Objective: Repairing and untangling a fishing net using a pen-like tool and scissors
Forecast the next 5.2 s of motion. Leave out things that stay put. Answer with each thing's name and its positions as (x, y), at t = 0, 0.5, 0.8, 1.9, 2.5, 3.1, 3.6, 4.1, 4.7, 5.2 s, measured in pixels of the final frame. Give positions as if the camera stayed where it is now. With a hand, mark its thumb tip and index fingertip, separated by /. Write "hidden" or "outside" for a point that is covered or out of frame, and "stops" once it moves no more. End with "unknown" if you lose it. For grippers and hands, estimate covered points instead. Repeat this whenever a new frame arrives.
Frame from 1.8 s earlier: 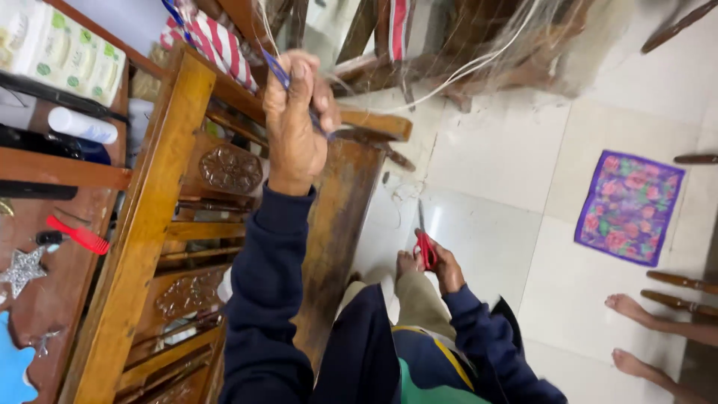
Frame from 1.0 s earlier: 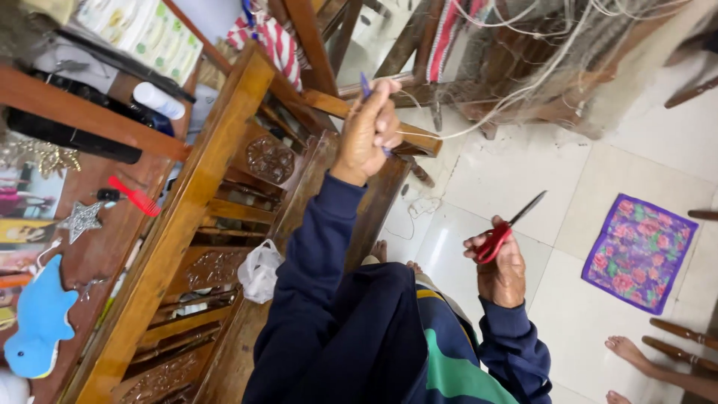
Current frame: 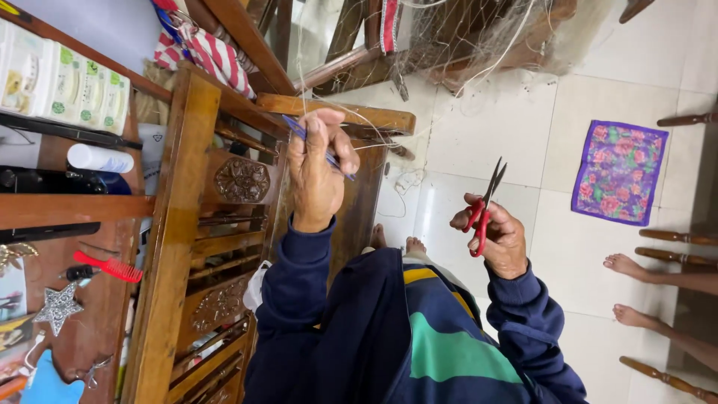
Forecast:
red-handled scissors: (484, 206) (499, 182) (536, 196) (585, 165) (561, 168) (502, 196) (531, 201) (490, 188) (489, 179) (493, 174)
blue pen-like netting needle: (319, 147) (358, 155) (386, 159) (398, 155) (400, 176) (469, 145) (446, 148) (424, 158) stops
fishing net with white cord: (488, 39) (492, 47) (485, 55) (508, 45) (506, 35) (503, 38) (506, 44) (500, 51) (490, 50) (493, 46)
left hand: (312, 123)/(340, 116) (358, 126)/(379, 129) (392, 133)/(409, 139) (402, 134)/(424, 132) (411, 167)/(426, 174) (496, 148)/(506, 139) (475, 146)/(480, 145) (450, 151)/(456, 149) (450, 154)/(456, 149) (454, 153)/(462, 151)
right hand: (467, 247)/(471, 197) (455, 209)/(480, 160) (497, 215)/(519, 174) (535, 189)/(556, 151) (511, 193)/(520, 153) (451, 223)/(461, 179) (494, 233)/(497, 198) (482, 223)/(481, 188) (483, 215)/(482, 179) (489, 209)/(486, 178)

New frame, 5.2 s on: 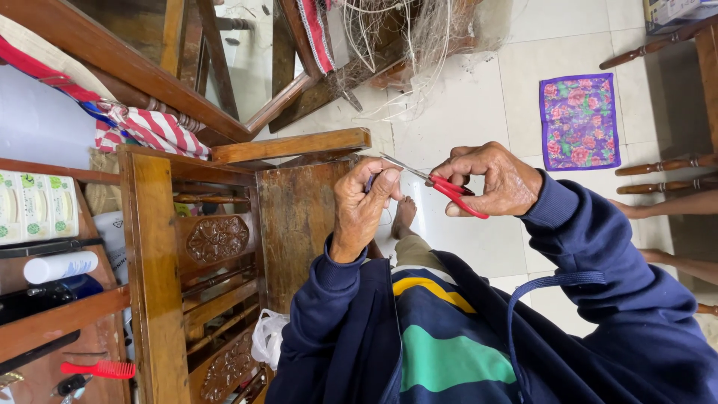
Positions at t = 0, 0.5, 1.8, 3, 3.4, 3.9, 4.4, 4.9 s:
red-handled scissors: (435, 182) (441, 176) (351, 217) (331, 163) (325, 156) (333, 133) stops
blue pen-like netting needle: (371, 183) (375, 176) (351, 215) (316, 290) (318, 302) (310, 251) (343, 135) (308, 128)
fishing net with white cord: (415, 47) (431, 25) (401, 35) (401, 35) (401, 35) (401, 35) outside outside
left hand: (393, 171)/(401, 166) (399, 165)/(405, 162) (354, 205)/(352, 216) (320, 272)/(326, 276) (319, 286)/(332, 289) (315, 235)/(322, 232) (351, 120)/(367, 119) (305, 102)/(324, 101)
right hand: (444, 214)/(434, 184) (444, 206)/(440, 178) (349, 244)/(358, 232) (337, 175)/(335, 154) (333, 149)/(332, 147) (346, 154)/(347, 135) (475, 24)/(467, 16) (395, 120)/(400, 116)

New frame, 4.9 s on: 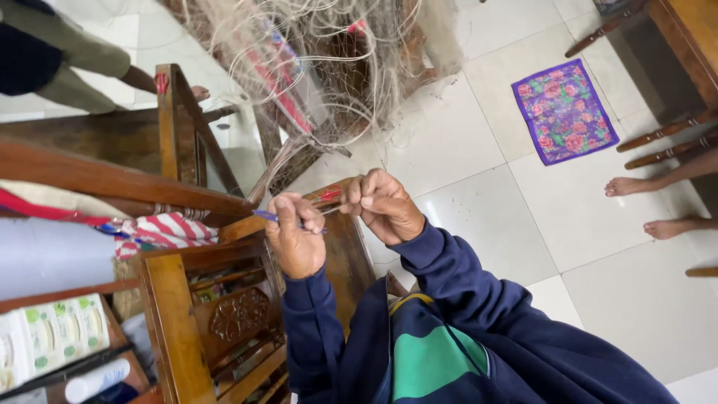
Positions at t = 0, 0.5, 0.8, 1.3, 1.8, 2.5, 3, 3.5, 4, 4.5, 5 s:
blue pen-like netting needle: (288, 222) outside (102, 375) (94, 325) (80, 311) (49, 312) (256, 279) (319, 244) (313, 261) (239, 261) (241, 247)
fishing net with white cord: (342, 62) (326, 79) (339, 81) (336, 85) (356, 74) (346, 67) (355, 66) (353, 71) (342, 72) (344, 77) (355, 92)
left hand: (280, 202)/(297, 194) outside/(105, 388) (69, 369)/(92, 343) (62, 319)/(78, 299) (40, 305)/(58, 285) (9, 305)/(28, 281) (249, 260)/(260, 246) (332, 226)/(342, 214) (318, 245)/(327, 236) (215, 245)/(231, 237) (221, 229)/(237, 219)
right hand: (360, 200)/(365, 195) (335, 189)/(330, 183) (369, 167)/(367, 165) (441, 147)/(438, 143) (446, 162)/(458, 158) (482, 154)/(464, 176) (417, 190)/(402, 194) (388, 219)/(381, 178) (408, 167)/(385, 134) (433, 165)/(419, 147) (449, 168)/(436, 151)

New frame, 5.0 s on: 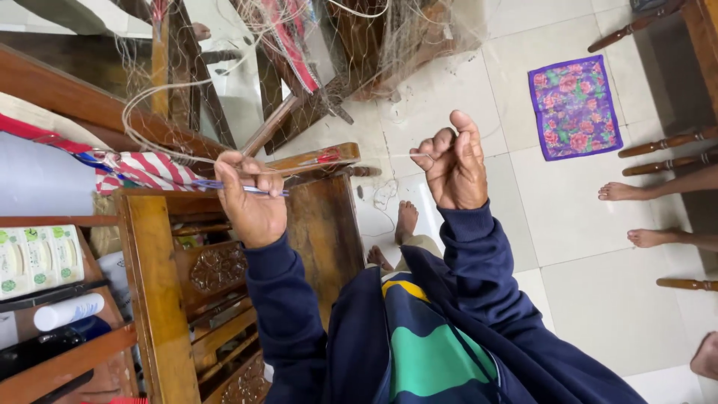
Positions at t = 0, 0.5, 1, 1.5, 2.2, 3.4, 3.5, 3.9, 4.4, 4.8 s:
blue pen-like netting needle: (238, 187) (250, 153) (262, 152) (335, 174) (399, 155) (364, 171) (372, 173) (361, 169) (355, 165) (330, 166)
fishing net with white cord: (376, 43) (388, 59) (385, 66) (394, 68) (404, 48) (396, 63) stops
left hand: (217, 165)/(236, 158) (229, 133)/(245, 123) (238, 127)/(259, 123) (308, 162)/(343, 134) (410, 139)/(425, 157) (380, 173)/(393, 143) (404, 177)/(406, 157) (379, 154)/(383, 152) (358, 141)/(361, 144) (329, 141)/(337, 141)
right hand: (466, 136)/(456, 116) (496, 140)/(486, 120) (448, 170)/(462, 114) (417, 173)/(419, 152) (457, 182)/(466, 173) (478, 147)/(494, 140) (479, 154)/(497, 139) (459, 173)/(469, 154) (462, 164)/(468, 151) (463, 162)/(468, 133)

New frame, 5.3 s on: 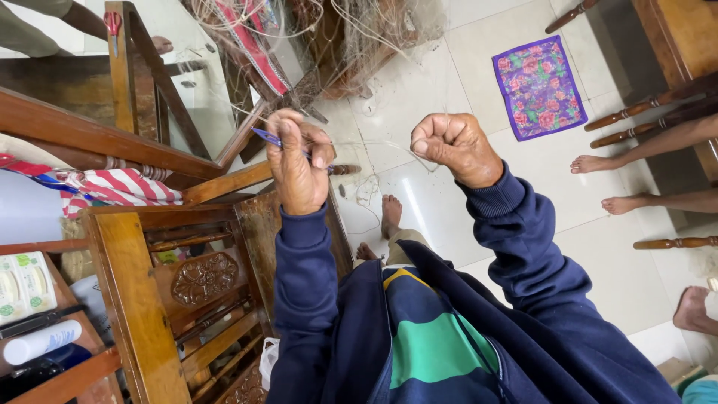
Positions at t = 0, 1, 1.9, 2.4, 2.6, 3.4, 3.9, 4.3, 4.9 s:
blue pen-like netting needle: (292, 147) (281, 156) (292, 170) (293, 175) (286, 170) (235, 196) (228, 210) (230, 213) (187, 210)
fishing net with white cord: (348, 43) (329, 46) (325, 51) (339, 51) (340, 55) (305, 64) (277, 41) (263, 46) (226, 84)
left hand: (284, 123)/(296, 122) (297, 136)/(302, 136) (320, 150)/(322, 149) (292, 151)/(307, 150) (289, 146)/(303, 147) (220, 181)/(236, 174) (206, 204)/(227, 197) (216, 206)/(235, 196) (169, 204)/(200, 194)
right hand: (412, 145)/(413, 143) (464, 125)/(455, 131) (368, 113)/(357, 115) (396, 130)/(387, 130) (394, 131)/(386, 129) (310, 133)/(308, 132) (276, 151)/(277, 150) (282, 165)/(273, 154) (321, 162)/(311, 146)

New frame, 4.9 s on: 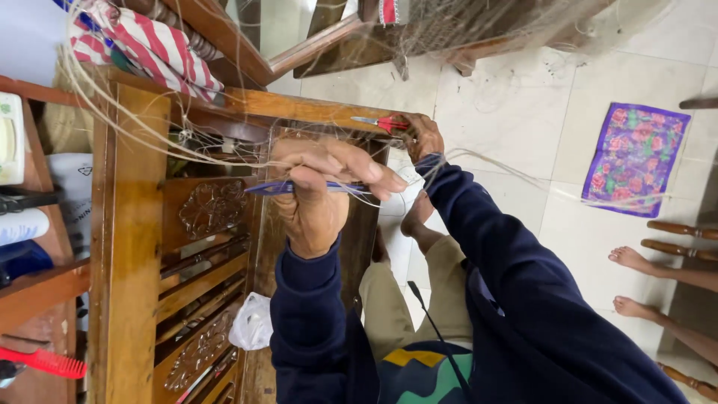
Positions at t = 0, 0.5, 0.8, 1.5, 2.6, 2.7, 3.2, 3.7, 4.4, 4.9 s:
red-handled scissors: (383, 123) (400, 126) (410, 145) (475, 242) (547, 305) (546, 323) (635, 361) (617, 323) (603, 310) (585, 315)
blue pen-like netting needle: (307, 187) (315, 164) (334, 171) (420, 201) (426, 235) (426, 237) (427, 260) (425, 261) (421, 254) (419, 255)
fishing net with white cord: (494, 28) outside outside (676, 6) (673, 58) (663, 55) (667, 79) (637, 74) (613, 65) (612, 64)
left hand: (291, 172)/(330, 167) (297, 150)/(332, 140) (319, 159)/(350, 146) (416, 180)/(442, 173) (415, 209)/(442, 204) (418, 213)/(446, 206) (425, 240)/(456, 233) (424, 242)/(456, 234) (422, 238)/(452, 232) (420, 237)/(447, 233)
right hand: (400, 133)/(402, 109) (397, 134)/(393, 133) (400, 141)/(400, 147) (474, 254)/(475, 225) (528, 339)/(535, 288) (533, 364)/(529, 313) outside/(606, 364) (682, 394)/(592, 334) (650, 375)/(581, 321) (635, 384)/(566, 326)

